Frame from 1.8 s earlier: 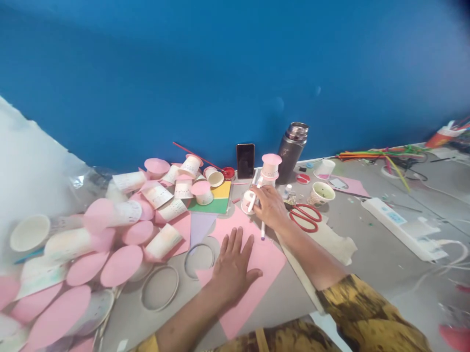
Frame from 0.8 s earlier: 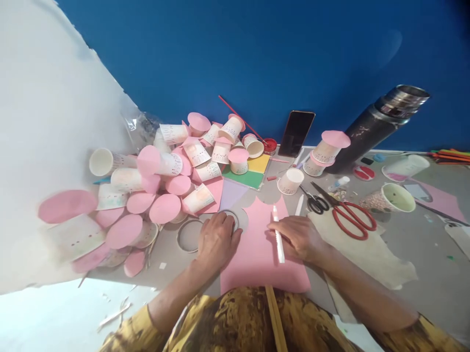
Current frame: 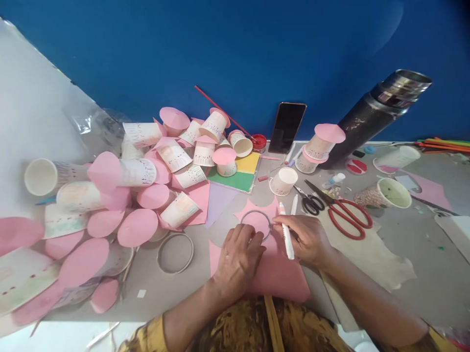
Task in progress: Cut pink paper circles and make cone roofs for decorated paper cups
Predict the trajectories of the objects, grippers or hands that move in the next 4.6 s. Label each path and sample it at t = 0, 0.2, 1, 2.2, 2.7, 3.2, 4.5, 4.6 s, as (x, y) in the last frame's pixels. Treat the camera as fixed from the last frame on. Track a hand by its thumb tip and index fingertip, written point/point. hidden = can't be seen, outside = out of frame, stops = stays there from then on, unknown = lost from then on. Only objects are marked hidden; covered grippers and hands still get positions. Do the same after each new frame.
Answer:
white marker with pink tip: (286, 233) (283, 231) (283, 234) (280, 229) (280, 228) (297, 225) (261, 190) (261, 190)
smaller metal ring: (256, 226) (252, 223) (253, 215) (248, 215) (247, 214) (254, 218) (253, 213) (253, 213)
left hand: (258, 244)/(260, 243) (245, 247)/(249, 250) (240, 249)/(252, 238) (241, 248)/(251, 235) (240, 247)/(250, 234) (257, 235)/(259, 217) (252, 235)/(258, 228) (253, 236)/(258, 228)
right hand: (277, 226)/(273, 225) (279, 226)/(274, 226) (283, 232)/(271, 227) (272, 229)/(268, 224) (273, 227)/(267, 221) (286, 220)/(280, 211) (253, 194)/(254, 198) (254, 193)/(255, 198)

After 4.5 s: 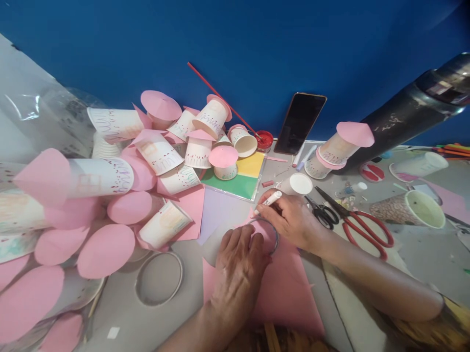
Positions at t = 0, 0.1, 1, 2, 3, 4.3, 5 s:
white marker with pink tip: (269, 201) (269, 201) (313, 262) (328, 273) (288, 264) (251, 292) (295, 311)
left hand: (254, 253)/(263, 247) (256, 254)/(263, 247) (269, 255)/(261, 248) (265, 256)/(260, 251) (246, 241)/(262, 233) (246, 244)/(256, 239) (247, 239)/(257, 236)
right hand: (259, 205)/(259, 211) (260, 204)/(260, 211) (301, 255)/(298, 255) (313, 268)/(306, 262) (291, 270)/(277, 262) (257, 289)/(245, 281) (284, 308)/(275, 295)

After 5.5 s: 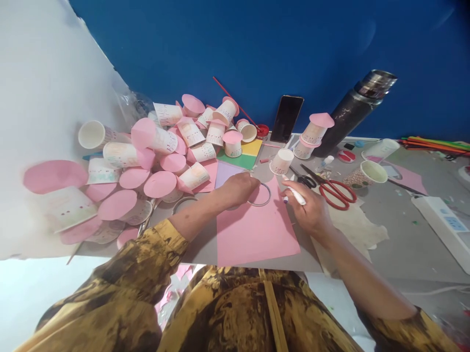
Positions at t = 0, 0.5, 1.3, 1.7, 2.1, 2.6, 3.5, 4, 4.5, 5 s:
white marker with pink tip: (295, 194) (270, 190) (255, 185) (253, 184) (223, 169) (219, 176) (257, 161) (325, 187) (316, 190) (302, 191)
smaller metal ring: (258, 195) (259, 195) (254, 193) (256, 194) (256, 193) (258, 194) (256, 193) (254, 192) (226, 197) (219, 188)
left hand: (244, 192)/(252, 192) (247, 195)/(252, 200) (267, 218)/(268, 206) (273, 220)/(267, 209) (275, 223)/(267, 212) (275, 226)/(269, 213) (274, 223)/(267, 206) (251, 205)/(254, 208) (223, 206)/(225, 213) (223, 199)/(225, 206)
right hand: (286, 193)/(280, 185) (264, 203)/(263, 186) (267, 198)/(263, 187) (275, 192)/(263, 183) (244, 173)/(247, 178) (233, 176)/(242, 182) (265, 162)/(269, 172) (317, 196)/(312, 192) (302, 209)/(301, 196) (291, 223)/(290, 219)

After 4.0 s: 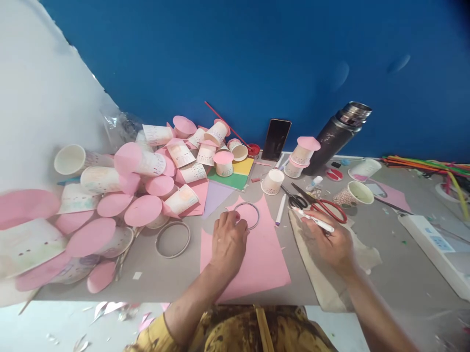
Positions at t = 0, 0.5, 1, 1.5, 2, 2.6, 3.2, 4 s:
pink paper sheet: (255, 252) (255, 252) (255, 252) (255, 252) (244, 249) (260, 228) (249, 228) (247, 218)
white marker with pink tip: (316, 221) (301, 224) (287, 225) stops
smaller metal ring: (246, 216) (216, 224) (209, 214) (212, 216) (209, 212) (204, 212) stops
black-handled scissors: (295, 199) (295, 199) (295, 199) (295, 199) (295, 199) (295, 199) (292, 197) (310, 215)
left hand: (243, 230)/(247, 233) (212, 235)/(214, 243) (213, 226)/(215, 234) (216, 228)/(217, 235) (213, 224)/(216, 229) (209, 205)/(227, 211) (226, 203)/(208, 213) (228, 200)/(210, 210)
right hand: (309, 221)/(305, 216) (295, 234)/(294, 219) (285, 249)/(284, 244) (266, 244)/(271, 230) (268, 241)/(269, 222) (286, 227)/(291, 206) (297, 201)/(298, 205) (306, 225)/(299, 218)

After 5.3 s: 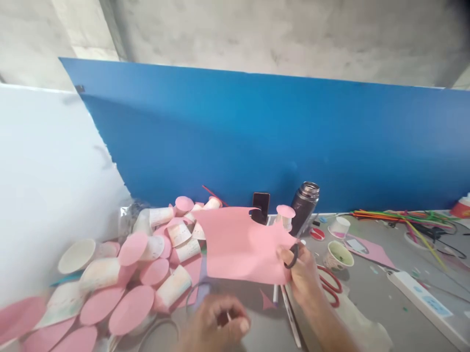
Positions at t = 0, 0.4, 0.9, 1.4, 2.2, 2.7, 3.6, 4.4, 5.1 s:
pink paper sheet: (242, 244) (235, 234) (227, 259) (216, 257) (219, 261) (222, 260) (222, 259) (222, 262) (224, 264)
black-handled scissors: (292, 255) (283, 259) (274, 277) (274, 288) (270, 285) (270, 284) (270, 286) (271, 290) (272, 291)
left hand: (254, 322)/(247, 329) (244, 267)/(247, 252) (224, 257)/(225, 247) (220, 256)/(223, 246) (221, 261)/(221, 250) (225, 262)/(227, 249) (226, 262)/(226, 249) (220, 262)/(224, 251) (222, 264)/(226, 254)
right hand: (274, 246)/(280, 244) (266, 251)/(266, 240) (271, 276)/(263, 282) (274, 290)/(262, 313) (270, 288)/(261, 311) (269, 282)/(262, 309) (267, 287)/(264, 314) (266, 291)/(269, 323) (267, 294)/(268, 321)

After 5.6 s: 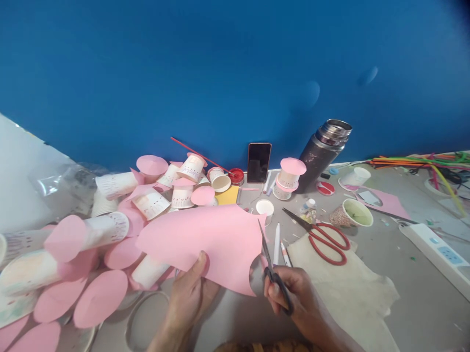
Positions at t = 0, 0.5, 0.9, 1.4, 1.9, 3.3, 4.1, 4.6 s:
pink paper sheet: (207, 243) (204, 246) (203, 247) (203, 247) (201, 246) (203, 252) (206, 252) (212, 257)
black-handled scissors: (272, 272) (273, 278) (274, 278) (273, 278) (273, 280) (281, 299) stops
left hand: (203, 247)/(207, 228) (206, 252)/(209, 234) (207, 255)/(212, 243) (207, 254)/(210, 238) (200, 255)/(206, 244) (200, 275)/(205, 261) (199, 281)/(206, 264) (201, 287)/(209, 271)
right hand: (268, 285)/(272, 306) (267, 289)/(269, 307) (267, 293)/(269, 307) (266, 291)/(269, 307) (264, 296)/(273, 309) (275, 325)/(279, 332) (294, 333)/(284, 343) (287, 337)/(290, 343)

